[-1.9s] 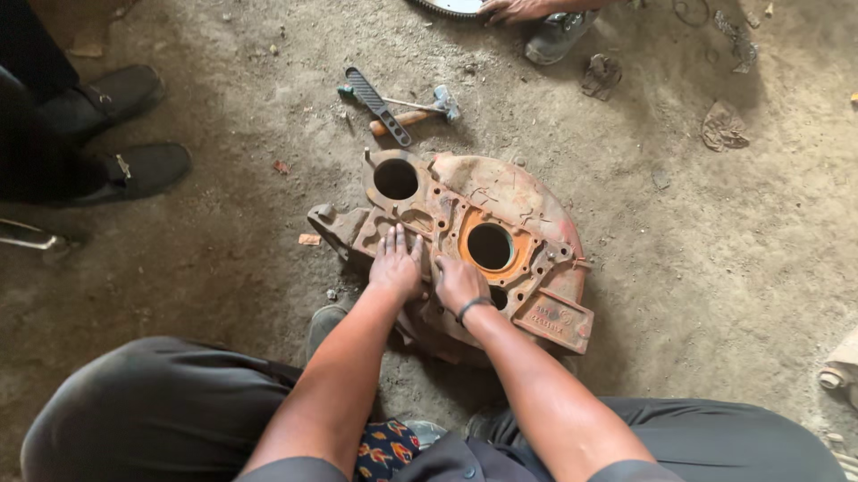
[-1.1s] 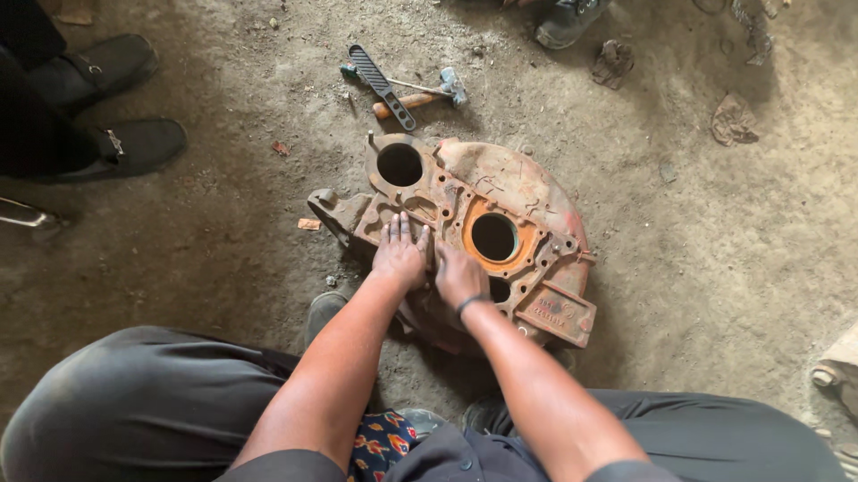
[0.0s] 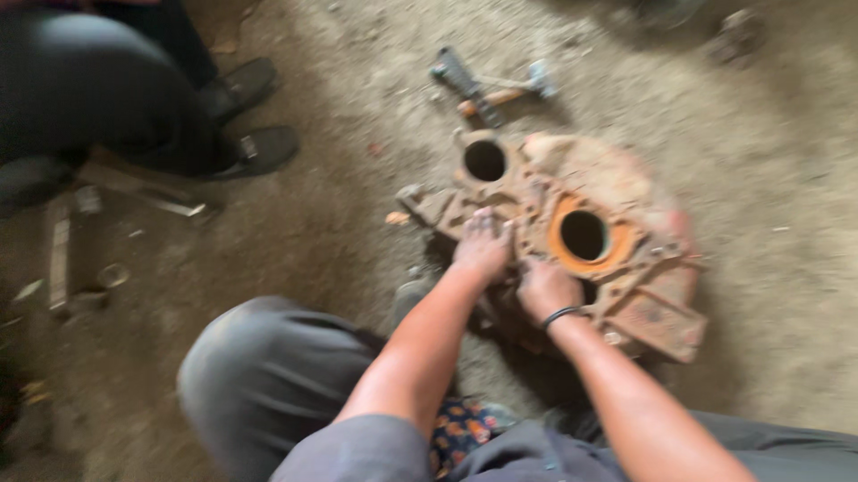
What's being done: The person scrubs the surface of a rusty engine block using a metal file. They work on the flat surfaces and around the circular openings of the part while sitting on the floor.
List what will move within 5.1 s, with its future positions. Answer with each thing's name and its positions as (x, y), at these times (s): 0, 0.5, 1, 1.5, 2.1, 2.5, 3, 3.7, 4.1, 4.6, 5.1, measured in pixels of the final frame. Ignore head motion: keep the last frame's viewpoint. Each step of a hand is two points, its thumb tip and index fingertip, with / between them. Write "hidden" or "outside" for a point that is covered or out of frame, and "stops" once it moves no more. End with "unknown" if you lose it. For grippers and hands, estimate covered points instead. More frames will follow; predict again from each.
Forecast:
small flat metal file: (522, 262) (522, 256) (529, 261) (536, 267) (532, 262) (534, 257) (536, 249) (548, 261) (540, 260) stops
left hand: (504, 271)/(509, 217) (504, 273)/(504, 218) (499, 255)/(507, 215) (507, 283)/(508, 228) (510, 273)/(514, 225) (525, 267)/(514, 229) (517, 266)/(520, 225) (516, 277)/(516, 227) (516, 283)/(514, 223) stops
right hand: (528, 272)/(523, 270) (525, 269)/(517, 257) (520, 265)/(512, 254) (537, 279)/(533, 266) (535, 265)/(528, 254) (539, 267)/(533, 253) (540, 253)/(533, 245) (547, 269)/(546, 249) (551, 265)/(537, 248) stops

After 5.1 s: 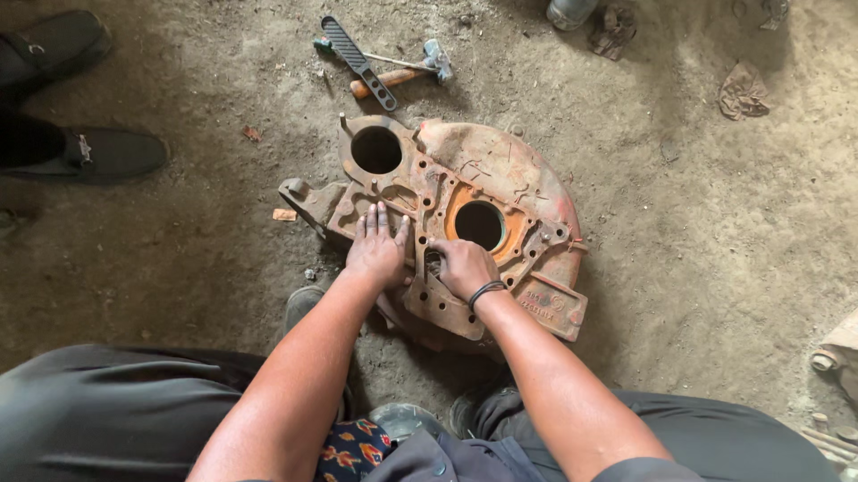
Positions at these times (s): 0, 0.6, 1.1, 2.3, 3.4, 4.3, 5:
small flat metal file: (433, 252) (429, 252) (429, 249) (438, 309) (452, 301) (439, 292) (431, 288)
right hand: (446, 256)/(429, 242) (436, 254)/(425, 242) (436, 246)/(425, 231) (440, 316)/(432, 300) (456, 305)/(461, 299) (437, 292)/(457, 288) (441, 289)/(445, 285)

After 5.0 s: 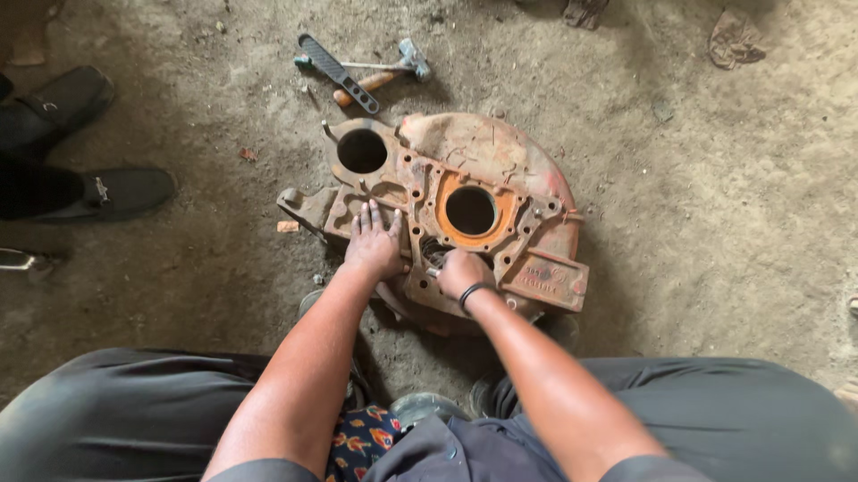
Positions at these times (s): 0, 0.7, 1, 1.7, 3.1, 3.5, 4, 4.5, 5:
small flat metal file: (433, 273) (453, 282) (455, 283) (437, 275) (431, 266) (431, 256) (488, 222) (464, 219) (381, 132)
left hand: (408, 268)/(395, 208) (407, 267)/(395, 207) (406, 269)/(395, 210) (406, 263)/(398, 206) (406, 264)/(395, 204) (405, 260)/(395, 207) (429, 222)/(426, 215) (434, 217)/(437, 214) (368, 156)/(367, 149)
right hand: (442, 272)/(447, 269) (455, 282)/(464, 280) (459, 286)/(466, 279) (435, 275)/(451, 272) (430, 265)/(443, 262) (434, 260)/(444, 258) (484, 228)/(483, 234) (464, 215)/(462, 222) (434, 147)/(434, 157)

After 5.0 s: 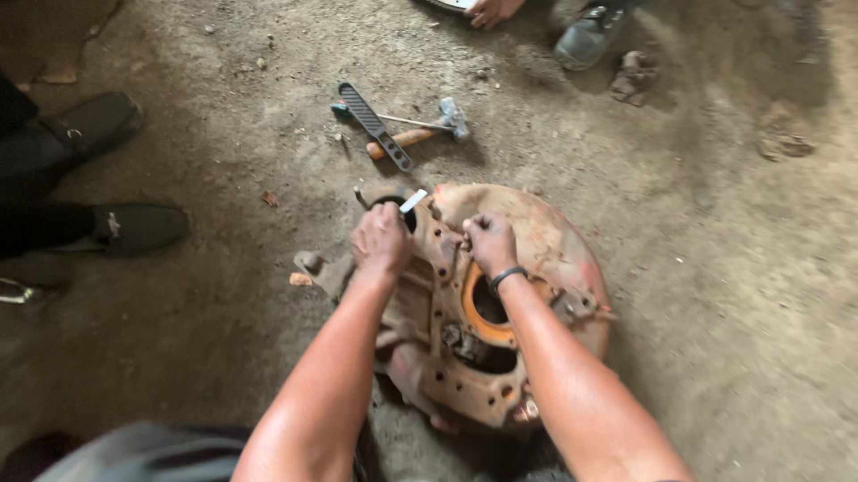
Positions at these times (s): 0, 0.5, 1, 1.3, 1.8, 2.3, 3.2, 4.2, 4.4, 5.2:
small flat metal file: (413, 202) (380, 203) (377, 221) (417, 209) (461, 274) (468, 281) (491, 318) hidden hidden hidden
black-handled wire brush: (374, 126) (356, 113) (490, 107) (611, 254) (611, 310) (613, 315) (498, 352) (457, 353) stops
left hand: (396, 226)/(396, 218) (377, 213)/(377, 212) (381, 217)/(380, 216) (412, 221)/(408, 226) (450, 287)/(448, 281) (457, 292)/(454, 285) (499, 320)/(485, 316) (513, 350)/(501, 344) (501, 359)/(492, 349) (536, 363)/(519, 359)
right hand: (465, 219)/(464, 229) (379, 162)/(380, 154) (515, 162)/(501, 130) (604, 304)/(602, 289) (600, 328)/(599, 337) (589, 334)/(601, 339) (482, 383)/(500, 366) (544, 362)/(542, 364) (583, 360)/(600, 349) (568, 358)/(591, 343)

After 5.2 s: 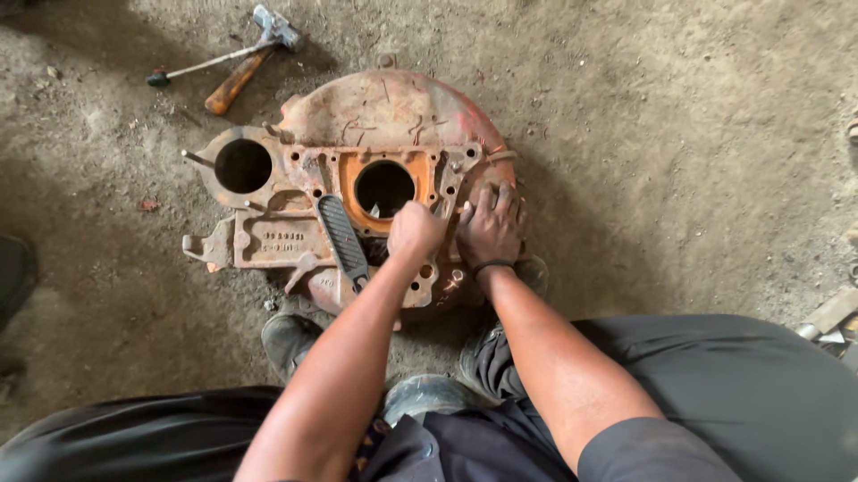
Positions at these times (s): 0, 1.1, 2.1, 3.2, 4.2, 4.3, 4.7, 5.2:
small flat metal file: hidden hidden hidden hidden (429, 209) (430, 207) (434, 201) (438, 193)
left hand: (437, 225)/(427, 230) (429, 221)/(426, 225) (404, 246)/(402, 244) (414, 262)/(407, 260) (423, 225)/(420, 217) (414, 237)/(411, 218) (427, 252)/(428, 214) (426, 250)/(424, 205)
right hand: (469, 206)/(488, 182) (470, 203)/(487, 180) (470, 199)/(489, 179) (468, 199)/(484, 188) (433, 196)/(430, 201) (440, 193)/(444, 184) (444, 205)/(446, 182) (438, 202)/(440, 183)

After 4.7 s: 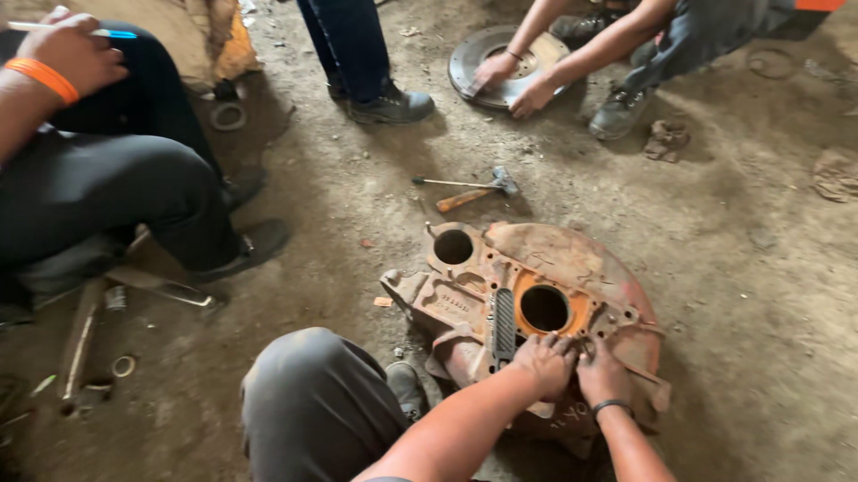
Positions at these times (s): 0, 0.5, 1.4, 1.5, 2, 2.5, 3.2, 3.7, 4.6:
small flat metal file: (579, 343) (583, 339) (582, 337) (583, 337) (584, 339) (597, 342) hidden hidden hidden
left hand: (561, 379)/(573, 349) (560, 377)/(572, 341) (559, 384)/(569, 341) (556, 383)/(569, 342) (562, 392)/(569, 342) (571, 402)/(571, 346) (570, 377)/(578, 349) (572, 386)/(581, 347) (573, 422)/(576, 362)
right hand: (583, 352)/(591, 335) (581, 346)/(587, 332) (577, 347)/(588, 333) (579, 346)/(589, 333) (581, 347)/(588, 334) (596, 350)/(596, 335) (593, 367)/(595, 351) (591, 358)/(588, 352) (600, 369)/(596, 354)

